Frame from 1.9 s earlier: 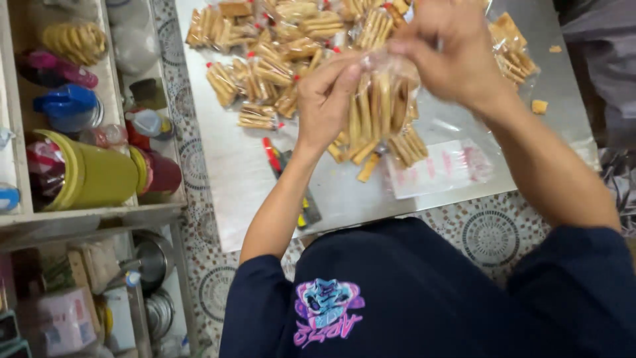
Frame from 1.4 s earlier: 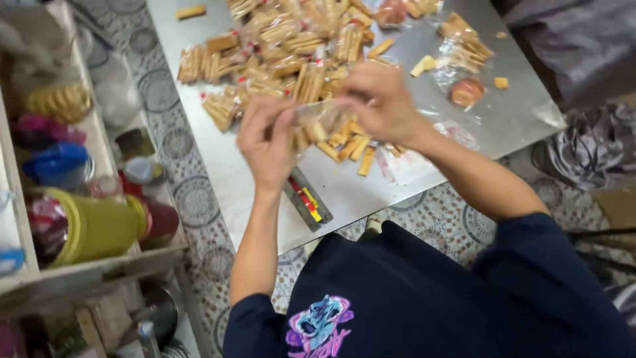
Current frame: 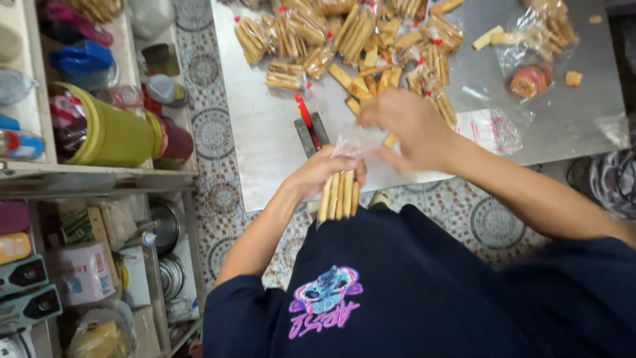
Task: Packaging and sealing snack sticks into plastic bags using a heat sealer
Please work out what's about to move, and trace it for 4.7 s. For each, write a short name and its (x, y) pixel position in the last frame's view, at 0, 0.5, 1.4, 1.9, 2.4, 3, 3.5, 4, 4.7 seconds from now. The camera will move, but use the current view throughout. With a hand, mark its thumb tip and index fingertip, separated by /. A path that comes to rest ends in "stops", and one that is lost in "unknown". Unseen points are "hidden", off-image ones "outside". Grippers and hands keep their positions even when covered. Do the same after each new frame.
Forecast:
clear bag of snack sticks: (340, 191) (304, 162) (305, 202) (305, 209) (321, 185) (367, 70) stops
clear bag with round pink pastry: (530, 80) (530, 80) (530, 80) (530, 80) (530, 80) (527, 77) (513, 41) (474, 119) (481, 16)
left hand: (362, 166)/(369, 173) (360, 164)/(353, 156) (346, 187)/(336, 176) (329, 192)/(325, 184) (332, 178)/(336, 166) (405, 51)/(386, 23) (462, 85)/(459, 57) (504, 136)/(489, 116) outside
right hand: (358, 146)/(365, 138) (366, 150)/(363, 152) (353, 176)/(352, 182) (346, 186)/(344, 188) (333, 151)/(337, 156) (524, 44)/(547, 27) (530, 28)/(526, 34) (488, 79)/(483, 91) (549, 32)/outside

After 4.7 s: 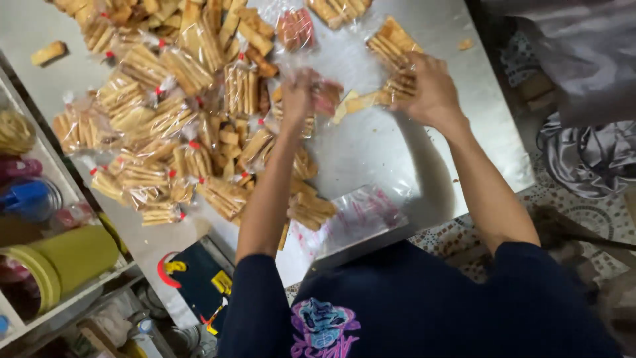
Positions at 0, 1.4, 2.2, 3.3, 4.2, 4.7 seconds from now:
clear bag of snack sticks: (400, 86) outside outside (199, 327) outside (204, 322)
left hand: (305, 75)/(316, 79) outside outside outside outside (211, 327)/(209, 327)
right hand: (390, 112)/(403, 61) outside outside (217, 322)/(219, 325) outside (208, 331)/(220, 328)

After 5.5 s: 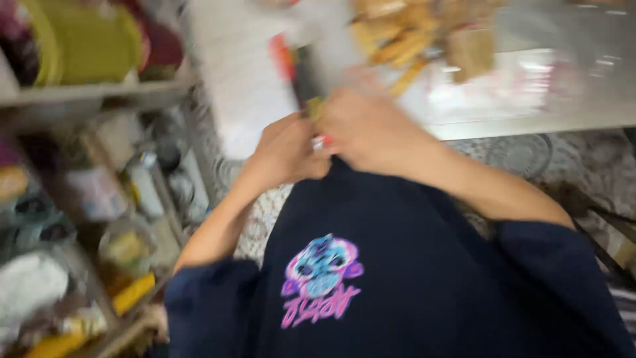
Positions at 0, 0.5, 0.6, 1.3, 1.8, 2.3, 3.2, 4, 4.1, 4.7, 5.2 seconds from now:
clear bag of snack sticks: (314, 149) (411, 31) outside outside stops
clear bag of snack sticks: hidden outside outside (550, 48) (367, 133) (334, 141) (261, 241) (282, 174) (257, 190) (259, 166) (287, 156)
left hand: (322, 165)/(315, 148) (444, 11)/outside outside (552, 47)/outside (383, 156)/(392, 120) (349, 162)/(346, 135) (280, 218)/(297, 215) (288, 173)/(286, 177) (279, 169)/(282, 172) (305, 164)/(300, 165) (307, 137)/(310, 140)
right hand: (328, 139)/(326, 138) outside outside outside (454, 163)/(506, 178) (351, 199)/(387, 141) (283, 238)/(263, 210) (304, 170)/(302, 169) (281, 189)/(252, 164) (322, 159)/(323, 171) (341, 132)/(340, 132)

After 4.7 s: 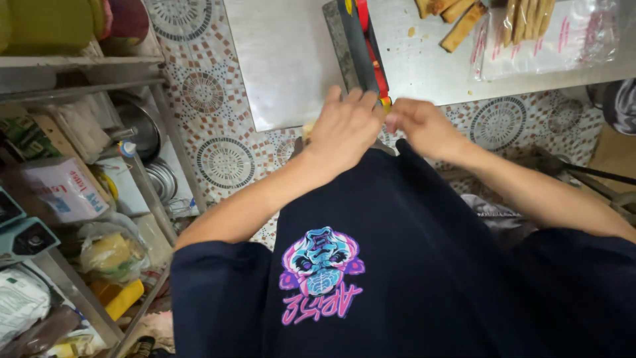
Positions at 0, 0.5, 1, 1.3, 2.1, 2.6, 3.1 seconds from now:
clear bag of snack sticks: (314, 131) (322, 126) (381, 89) (475, 63) outside stops
clear bag of snack sticks: hidden hidden hidden hidden outside (619, 10) (437, 134)
left hand: (376, 124)/(372, 125) (352, 101)/(353, 104) (435, 86)/(428, 64) (557, 30)/(563, 1) outside (580, 36)/outside (437, 119)/(452, 93)
right hand: (390, 118)/(389, 132) (385, 95)/(381, 96) (447, 73)/(447, 61) (554, 8)/(553, 23) outside outside (447, 103)/(468, 101)

